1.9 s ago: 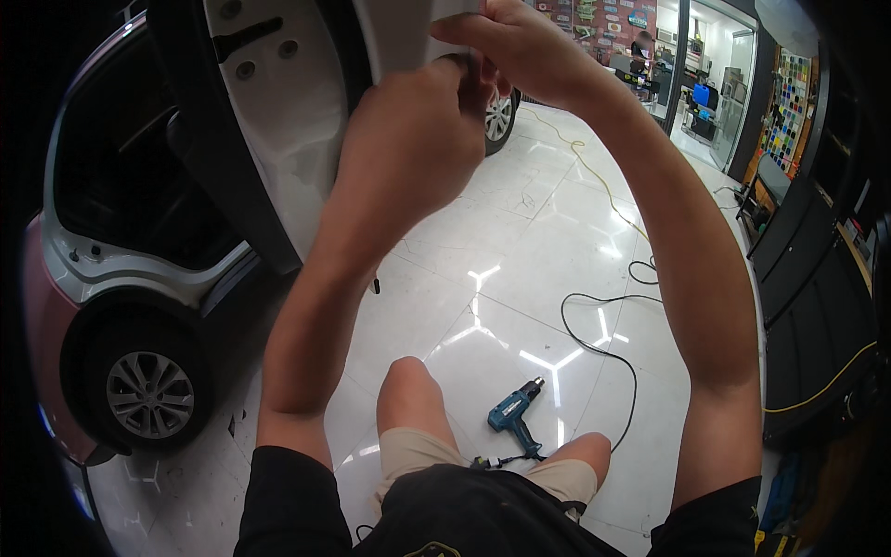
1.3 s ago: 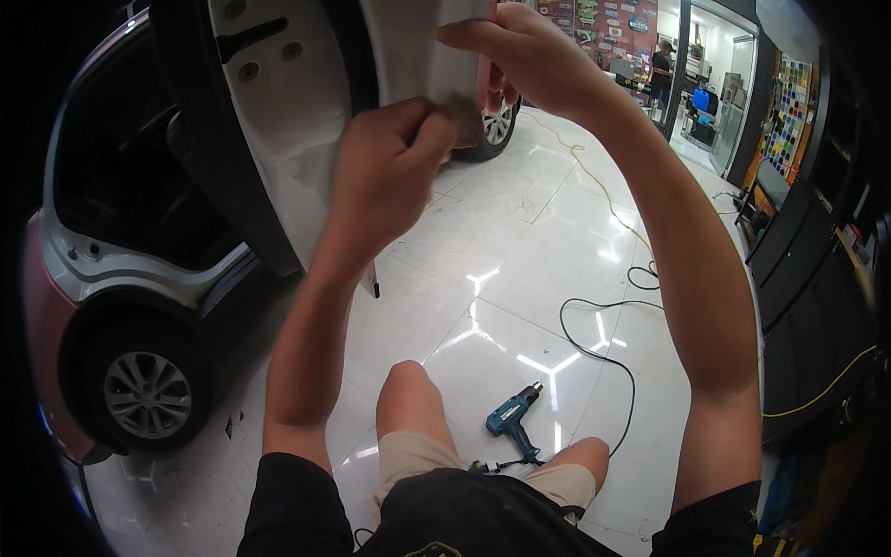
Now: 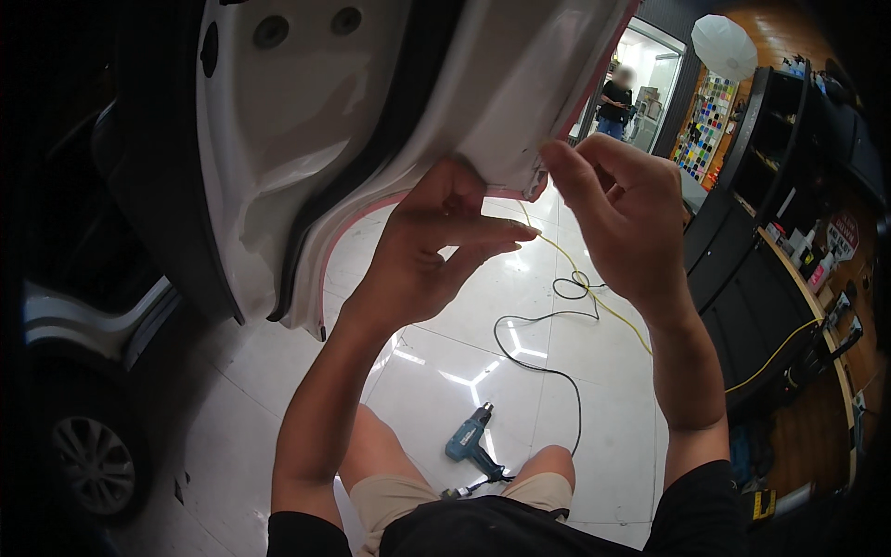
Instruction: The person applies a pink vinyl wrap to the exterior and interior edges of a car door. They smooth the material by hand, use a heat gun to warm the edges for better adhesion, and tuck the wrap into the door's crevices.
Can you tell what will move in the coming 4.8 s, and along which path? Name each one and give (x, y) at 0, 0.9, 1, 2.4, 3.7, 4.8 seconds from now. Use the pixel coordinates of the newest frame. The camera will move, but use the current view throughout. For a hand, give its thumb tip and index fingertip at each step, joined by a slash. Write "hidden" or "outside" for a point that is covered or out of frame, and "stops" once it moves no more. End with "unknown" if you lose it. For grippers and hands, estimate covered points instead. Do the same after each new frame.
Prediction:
pink-wrapped car door with white inner frame: (355, 104) (364, 105) (363, 104) (370, 103) (388, 111) (382, 109)
left hand: (509, 258)/(531, 236) (514, 270)/(501, 251) (514, 270)/(500, 251) (517, 245)/(507, 235) (512, 242)/(511, 229) (507, 248)/(505, 234)
right hand: (547, 153)/(566, 189) (558, 168)/(533, 173) (558, 168)/(532, 173) (580, 134)/(581, 169) (574, 128)/(587, 160) (566, 134)/(587, 140)

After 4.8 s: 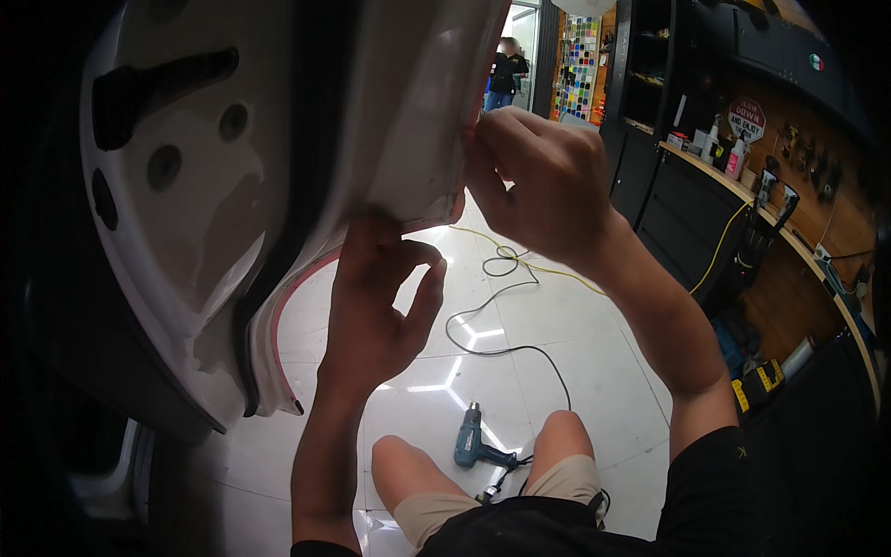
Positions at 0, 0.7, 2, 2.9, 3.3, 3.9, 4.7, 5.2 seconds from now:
pink-wrapped car door with white inner frame: (271, 188) (250, 185) (171, 206) (180, 208) (194, 201) (202, 208) (206, 213) (213, 205)
left hand: (437, 275)/(431, 264) (450, 292)/(433, 274) (417, 163)/(399, 182) (447, 140)/(403, 190) (439, 140)/(415, 194) (454, 154)/(427, 153) (470, 260)/(466, 216) (473, 254)/(464, 241)
right hand: (459, 149)/(482, 147) (554, 217)/(540, 206) outside (507, 42)/(485, 59) (507, 72)/(493, 87) (458, 45)/(455, 105) (434, 140)/(451, 149) (495, 96)/(515, 121)

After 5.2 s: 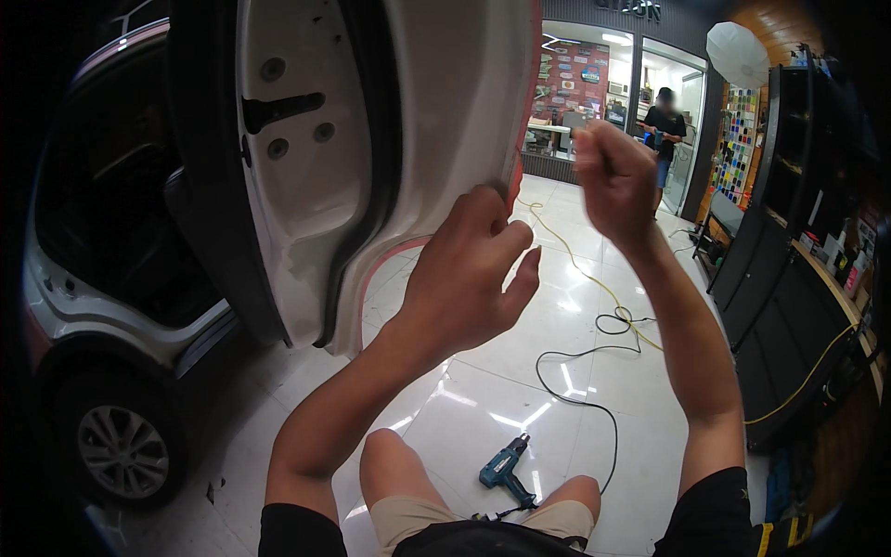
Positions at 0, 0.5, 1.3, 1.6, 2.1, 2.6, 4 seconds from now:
pink-wrapped car door with white inner frame: (351, 164) (344, 161) (327, 164) (329, 166) (330, 167) (325, 168) (361, 154)
left hand: (529, 262)/(523, 248) (529, 263)/(534, 230) (437, 259)/(452, 221) (440, 265)/(460, 217) (450, 271)/(464, 220) (454, 272)/(457, 218) (451, 263)/(471, 211)
right hand: (574, 138)/(592, 163) (499, 167)/(513, 171) (473, 250)/(496, 251) (481, 244)/(486, 251) (491, 243)/(487, 254) (472, 242)/(469, 255) (521, 190)/(511, 191)

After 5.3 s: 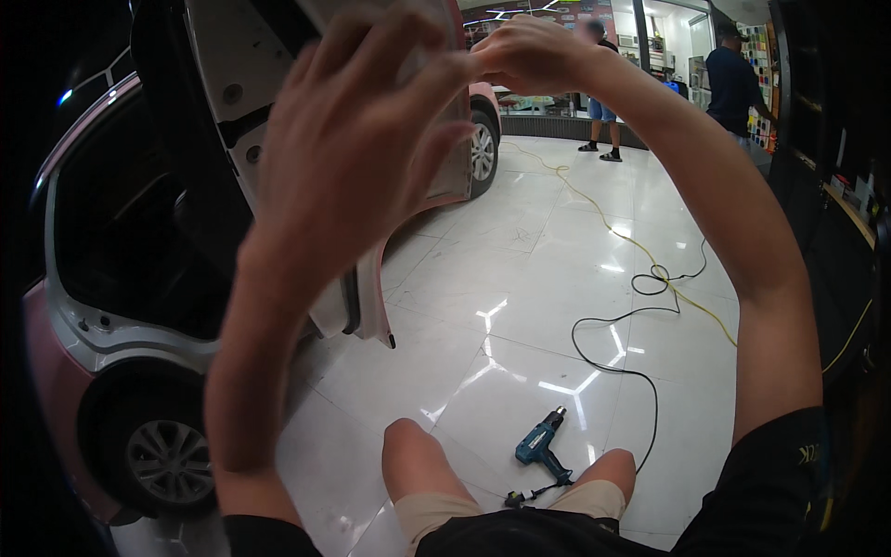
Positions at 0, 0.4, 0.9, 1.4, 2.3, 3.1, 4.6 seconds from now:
pink-wrapped car door with white inner frame: (299, 188) (310, 192) (326, 174) (335, 176) (368, 216) (371, 213) (380, 194)
left hand: (454, 122)/(465, 72) (444, 124)/(450, 92) (427, 109)/(427, 98) (397, 122)/(391, 127) (388, 113)/(377, 116) (380, 115)/(366, 107) (365, 132)/(354, 121)
right hand: (469, 78)/(461, 77) (501, 66)/(497, 63) (486, 84)/(487, 79) (504, 367)/(497, 369) (562, 469)/(561, 468) (577, 460)/(573, 463) (592, 361)/(590, 360)

